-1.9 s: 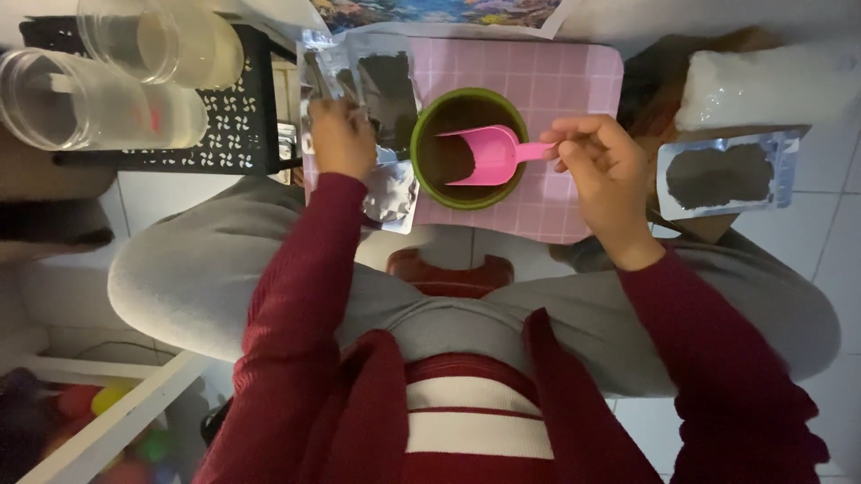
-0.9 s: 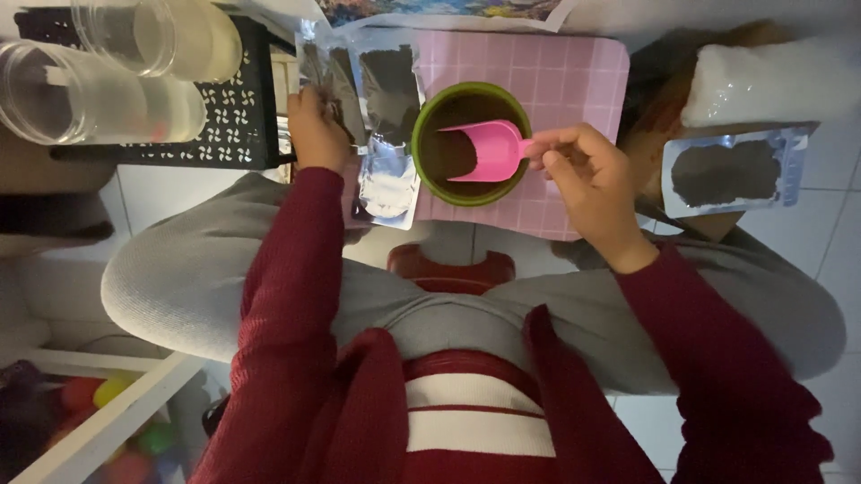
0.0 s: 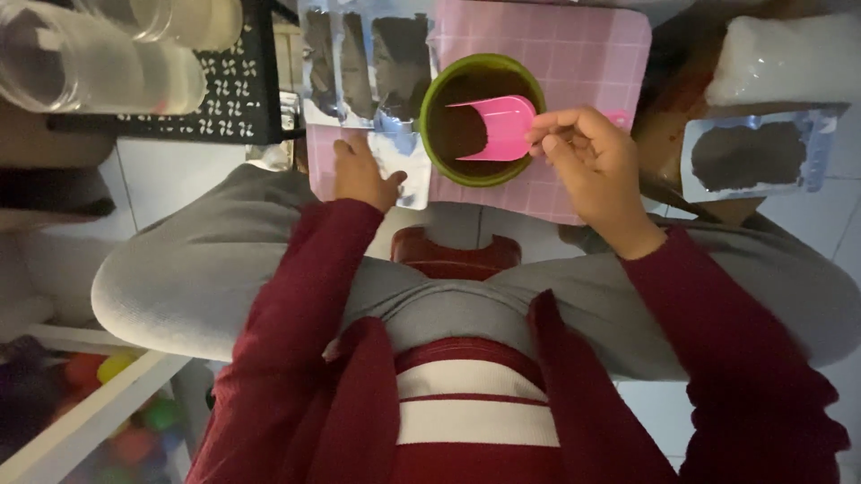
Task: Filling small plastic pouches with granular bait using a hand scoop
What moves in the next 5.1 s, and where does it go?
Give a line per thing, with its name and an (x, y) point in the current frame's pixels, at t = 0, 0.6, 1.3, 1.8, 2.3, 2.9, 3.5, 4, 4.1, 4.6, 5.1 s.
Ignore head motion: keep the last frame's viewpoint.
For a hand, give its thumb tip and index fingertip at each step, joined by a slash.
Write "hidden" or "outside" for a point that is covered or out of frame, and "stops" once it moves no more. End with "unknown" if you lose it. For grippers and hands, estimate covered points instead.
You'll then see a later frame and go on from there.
clear and silver zip pouch: (404, 164) (397, 176) (387, 192) (407, 164) (457, 143) (458, 141) (465, 156) (469, 160) (481, 128) (512, 6) (549, 8)
left hand: (401, 176)/(363, 149) (379, 189)/(368, 167) (366, 211)/(371, 194) (378, 187)/(371, 162) (406, 153)/(411, 141) (399, 154)/(407, 141) (402, 162)/(416, 151) (396, 150)/(410, 152) (394, 114)/(398, 116) (521, 82)/(502, 64) (499, 88)/(497, 94)
right hand: (543, 136)/(529, 122) (532, 138)/(516, 129) (529, 142)/(513, 129) (546, 114)/(535, 98) (500, 201)/(476, 143) (500, 185)/(479, 147) (499, 185)/(455, 148) (532, 130)/(521, 116) (543, 114)/(542, 110) (500, 77)/(519, 74) (492, 116)/(517, 115)

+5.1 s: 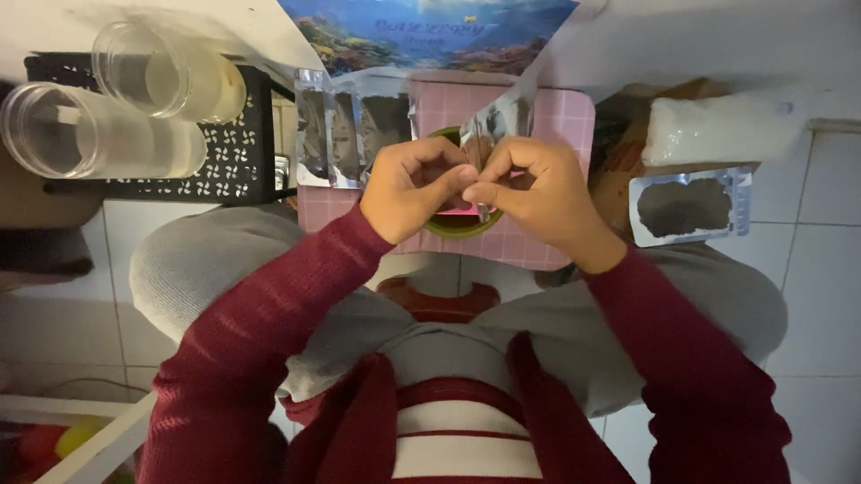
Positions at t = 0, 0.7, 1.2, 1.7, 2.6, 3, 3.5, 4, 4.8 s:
clear and silver zip pouch: (495, 128) (481, 121) (475, 175) (471, 158) (373, 155) (395, 161) (394, 150) (386, 154) (456, 188)
left hand: (469, 169)/(468, 173) (462, 177)/(453, 181) (422, 170)/(434, 158) (396, 138)/(407, 101) (443, 167)/(439, 148) (456, 179)/(445, 144) (454, 187)/(457, 152) (458, 169)/(450, 134) (470, 195)/(443, 142)
right hand: (464, 191)/(485, 190) (498, 153)/(486, 156) (540, 181)/(506, 168) (536, 167)/(497, 154) (542, 169)/(519, 129) (435, 193)/(394, 167) (450, 246)/(415, 176) (518, 187)/(541, 112) (484, 186)/(492, 206)

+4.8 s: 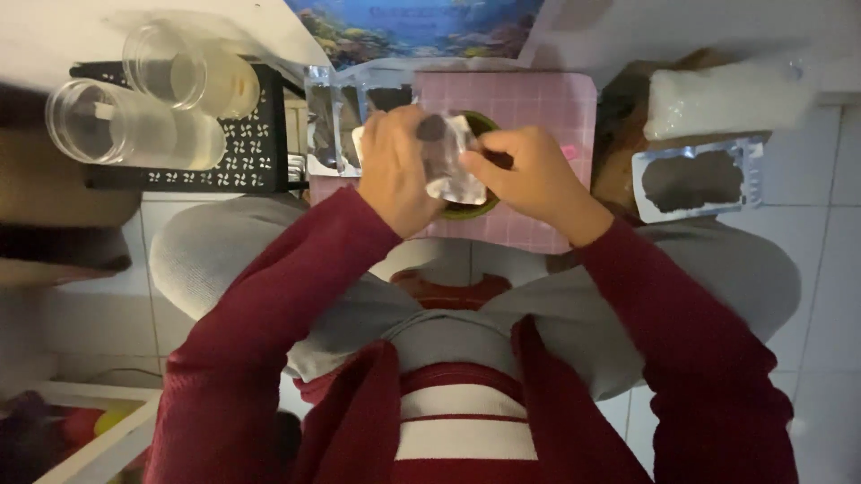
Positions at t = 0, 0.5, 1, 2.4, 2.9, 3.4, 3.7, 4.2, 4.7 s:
pink plastic scoop: (495, 164) (495, 164) (487, 168) (544, 139) (561, 128) (550, 114) (534, 119) (528, 115) (527, 119)
clear and silver zip pouch: (444, 157) (449, 160) (393, 131) (398, 137) (427, 149) (435, 148) stops
left hand: (460, 166)/(429, 109) (463, 180)/(455, 111) (421, 146)/(383, 85) (417, 161)/(387, 78) (431, 181)/(430, 104) (441, 186)/(430, 95) (458, 178)/(425, 91) stops
right hand: (472, 153)/(482, 175) (474, 140)/(498, 171) (505, 164)/(532, 165) (612, 132)/(632, 154) (637, 116)/(653, 133) (631, 99)/(655, 115) (616, 100)/(626, 112) (607, 104)/(625, 113) (604, 108)/(621, 113)

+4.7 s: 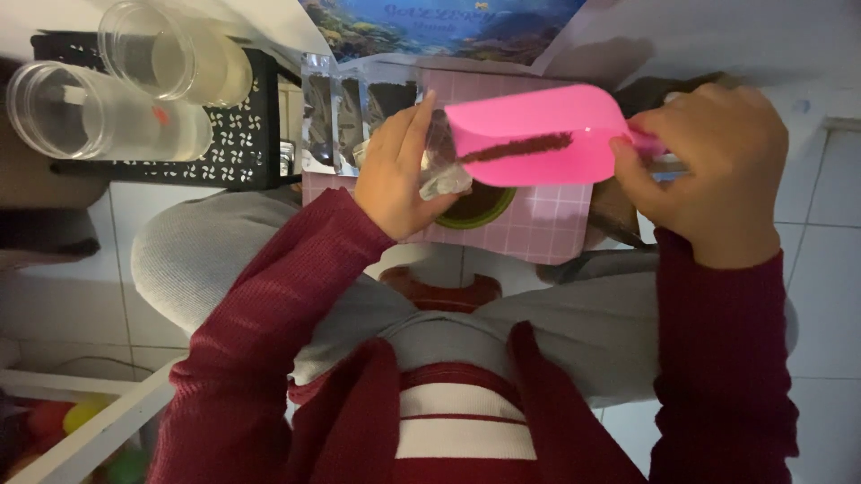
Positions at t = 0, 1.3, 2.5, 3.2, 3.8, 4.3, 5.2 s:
pink plastic scoop: (542, 136) (534, 145) (502, 171) (511, 176) (545, 164) (557, 150) (537, 143)
clear and silver zip pouch: (441, 161) (437, 162) (397, 189) (398, 182) (400, 163) (428, 168) (440, 163)
left hand: (462, 188)/(431, 95) (459, 185)/(433, 100) (418, 211)/(387, 141) (415, 205)/(390, 133) (422, 185)/(393, 116) (435, 196)/(426, 124) (460, 189)/(437, 107)
right hand: (622, 132)/(639, 138) (615, 146)/(628, 148) (537, 161)/(558, 170) (553, 168)/(567, 169) (604, 165)/(611, 172) (629, 150)/(642, 150) (606, 142)/(623, 144)

